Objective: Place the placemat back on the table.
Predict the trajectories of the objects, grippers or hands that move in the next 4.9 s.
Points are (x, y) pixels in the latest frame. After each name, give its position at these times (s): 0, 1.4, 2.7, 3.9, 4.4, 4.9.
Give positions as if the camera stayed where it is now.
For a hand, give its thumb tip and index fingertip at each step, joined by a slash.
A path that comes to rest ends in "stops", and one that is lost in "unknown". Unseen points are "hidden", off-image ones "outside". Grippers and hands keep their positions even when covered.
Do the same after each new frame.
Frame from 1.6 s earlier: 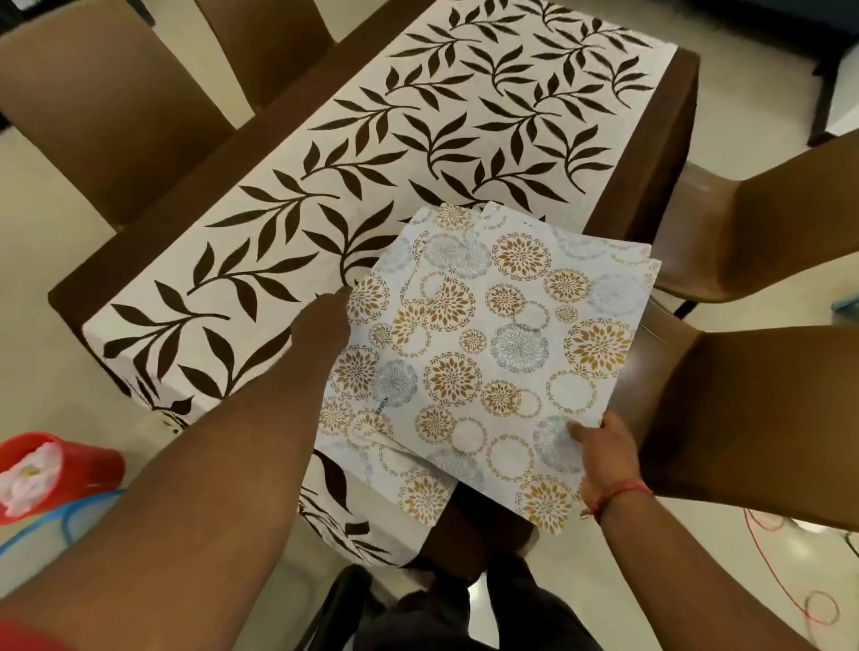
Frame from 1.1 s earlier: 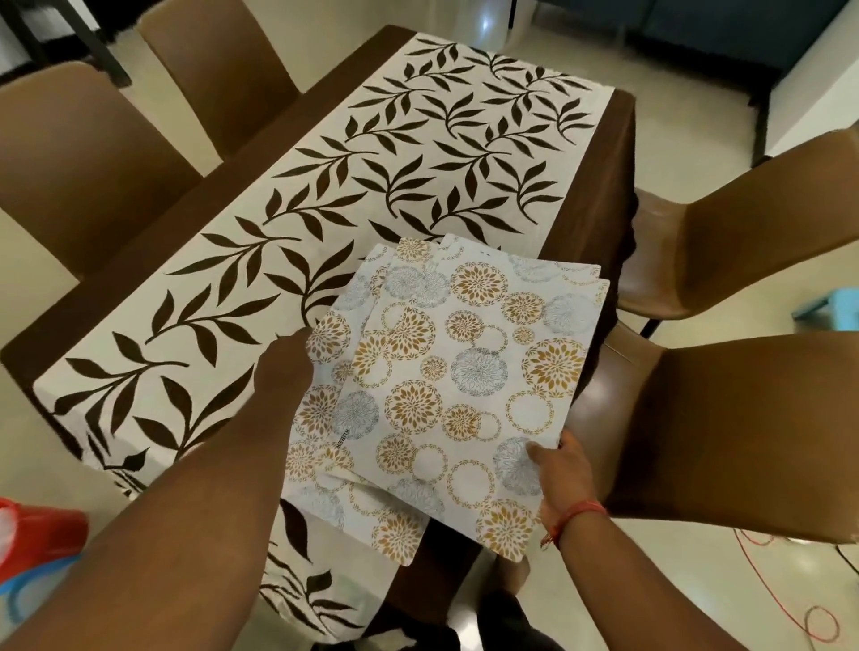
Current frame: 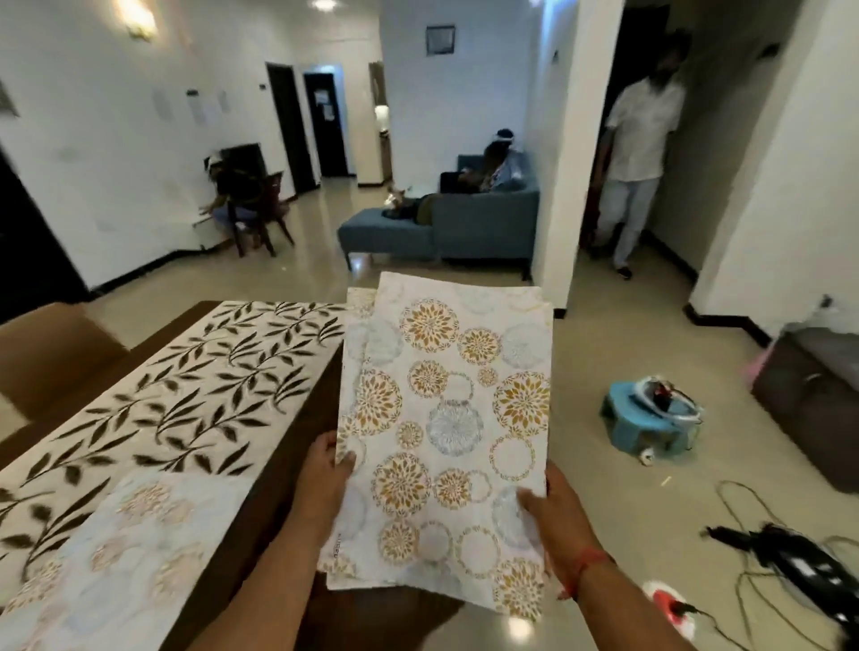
white floral placemat: hidden hidden hidden (331, 339) (321, 359) (307, 349)
white floral placemat: (446, 436) (556, 239) (387, 221) (286, 313) (273, 311) (262, 293)
left hand: (352, 458)/(345, 438) (512, 248)/(515, 239) (377, 234)/(372, 234) (338, 320)/(332, 326) (332, 331)/(331, 340) (298, 308)/(296, 308)
right hand: (518, 499)/(518, 461) (592, 232)/(591, 229) (395, 207)/(388, 208) (250, 305)/(247, 311) (240, 301)/(239, 302) (232, 280)/(232, 280)

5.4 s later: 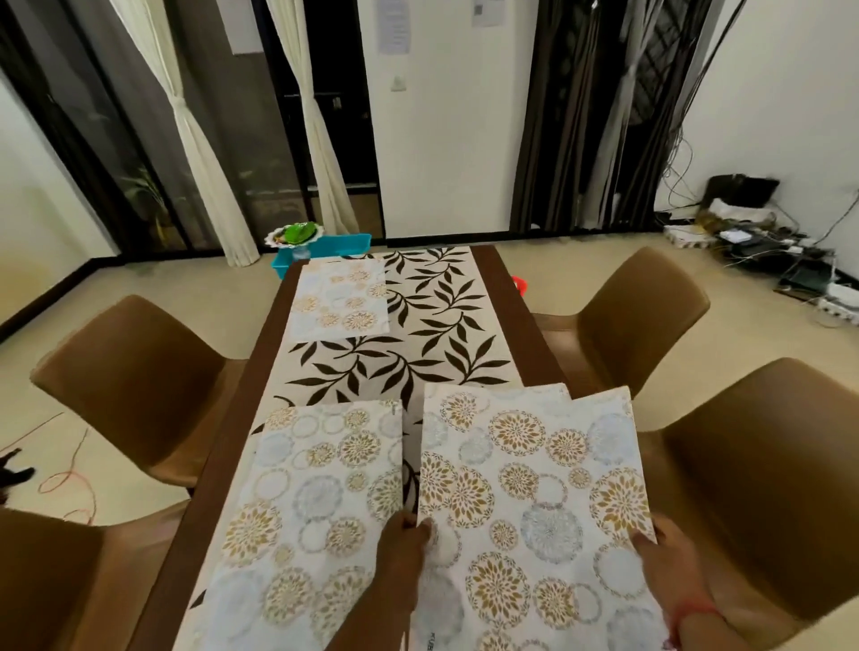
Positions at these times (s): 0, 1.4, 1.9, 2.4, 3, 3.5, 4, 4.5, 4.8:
white floral placemat: (463, 490) (484, 508) (478, 523) (467, 520) (517, 431) stops
white floral placemat: (540, 534) (574, 526) (570, 535) (581, 524) (807, 583) outside outside outside outside
left hand: (430, 528)/(423, 537) (462, 521)/(450, 527) (445, 521)/(444, 521) (468, 513)/(475, 537) (666, 511)/(673, 518) outside outside outside outside
right hand: (632, 531)/(625, 527) (647, 499)/(638, 497) (643, 506)/(635, 504) (660, 505)/(651, 496) outside outside outside outside outside

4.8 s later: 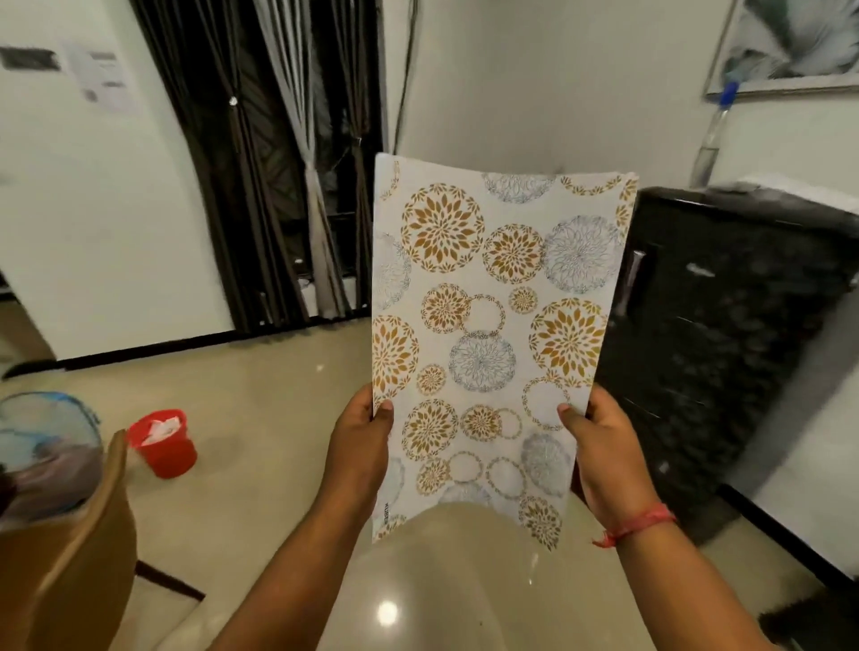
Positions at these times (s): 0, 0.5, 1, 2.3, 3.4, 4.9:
white floral placemat: (481, 362) (349, 254) (240, 240) outside outside outside
left hand: (387, 401)/(402, 383) (292, 275)/(302, 265) (197, 254)/(204, 244) outside outside outside
right hand: (561, 404)/(552, 374) (393, 264)/(387, 246) (277, 240)/(269, 232) outside outside outside

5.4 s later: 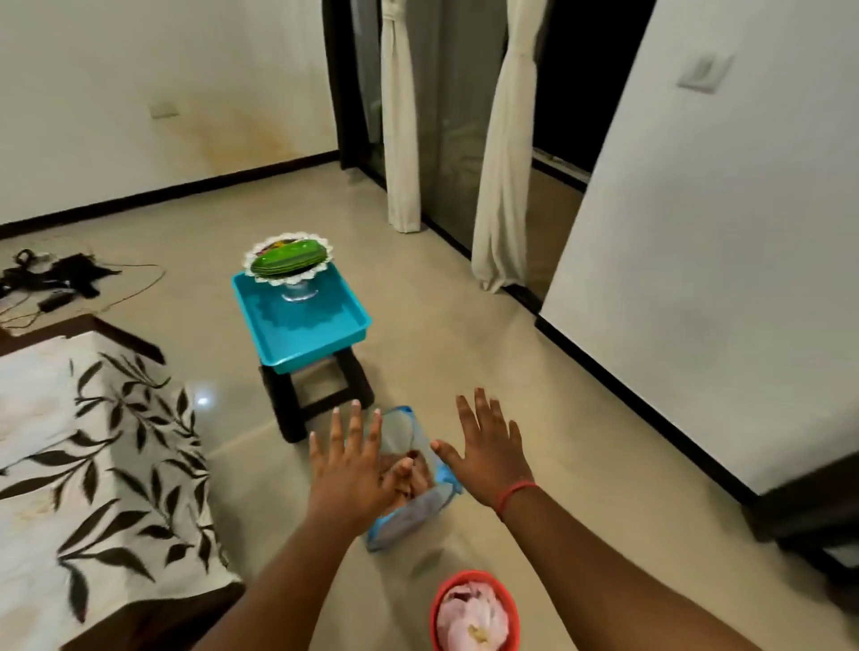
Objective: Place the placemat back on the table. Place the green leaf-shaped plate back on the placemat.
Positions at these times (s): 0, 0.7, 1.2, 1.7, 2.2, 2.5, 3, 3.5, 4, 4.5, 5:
green leaf-shaped plate: (289, 256) (289, 256) (289, 256) (289, 256) (289, 256) (297, 258) (301, 272) (299, 260) (242, 178) (183, 52) outside
left hand: (405, 458)/(376, 426) (595, 416)/(566, 379) (565, 256)/(545, 238) (449, 199)/(419, 199) (330, 218)/(305, 229) (305, 241)/(295, 258) (299, 253)/(303, 260) (301, 243)/(295, 242) (256, 158)/(247, 159) (211, 50)/(191, 38) (167, 0)/outside
right hand: (437, 442)/(461, 396) (629, 407)/(639, 385) (583, 255)/(592, 248) (486, 187)/(482, 183) (350, 196)/(341, 193) (309, 225)/(295, 226) (292, 246)/(284, 251) (294, 235)/(288, 245) (261, 158)/(259, 159) (211, 43)/(198, 34) outside

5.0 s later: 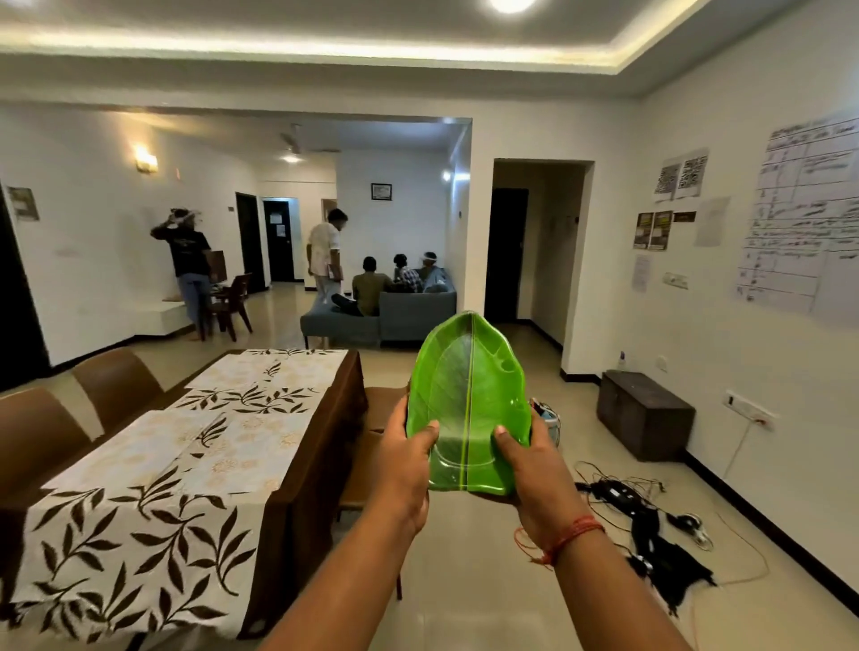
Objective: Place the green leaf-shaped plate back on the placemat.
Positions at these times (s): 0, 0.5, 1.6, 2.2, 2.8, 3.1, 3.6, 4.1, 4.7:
green leaf-shaped plate: (467, 405) (478, 335) (284, 396) (240, 435) (252, 446) (253, 449) (251, 442) stops
green leaf-shaped plate: hidden hidden hidden (221, 442) (206, 462) (180, 474) (234, 439) (359, 371) (447, 338)
left hand: (438, 426)/(432, 393) (461, 344)/(453, 325) (283, 399)/(267, 394) (220, 438)/(213, 444) (189, 467)/(181, 473) (159, 479)/(149, 488) (214, 443)/(210, 445) (345, 371)/(345, 369) (430, 334)/(434, 334)
right hand: (497, 427)/(502, 403) (500, 343)/(504, 327) (302, 386)/(300, 384) (255, 417)/(257, 419) (264, 446)/(263, 444) (263, 448)/(267, 449) (269, 424)/(271, 429) (372, 376)/(373, 366) (456, 344)/(458, 336)

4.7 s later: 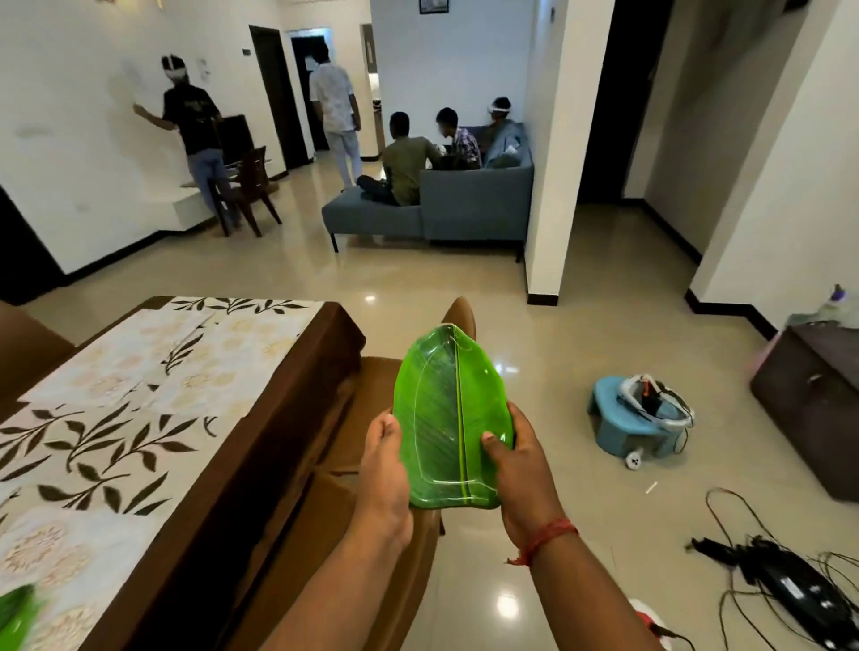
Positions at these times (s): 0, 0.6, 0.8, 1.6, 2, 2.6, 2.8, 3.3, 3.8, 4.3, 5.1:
green leaf-shaped plate: (452, 419) (500, 293) (503, 256) (481, 187) (430, 173) (325, 189) (288, 203) (245, 255) (239, 312) (246, 334) (243, 283)
stack of green leaf-shaped plates: hidden hidden hidden hidden hidden hidden hidden (260, 271) (292, 300) (300, 281) (221, 284)
left hand: (391, 418)/(410, 410) (462, 296)/(468, 293) (471, 260)/(477, 255) (462, 193)/(462, 190) (416, 184)/(413, 182) (314, 209)/(310, 207) (282, 224)/(274, 224) (262, 268)/(257, 274) (308, 293)/(309, 300) (314, 268)/(319, 274) (236, 279)/(241, 288)
right hand: (484, 435)/(495, 399) (522, 306)/(524, 284) (520, 268)/(519, 250) (493, 196)/(490, 186) (438, 183)/(433, 176) (330, 196)/(326, 191) (294, 211)/(288, 208) (237, 260)/(237, 261) (232, 313)/(231, 321) (240, 337)/(240, 337) (208, 284)/(208, 285)

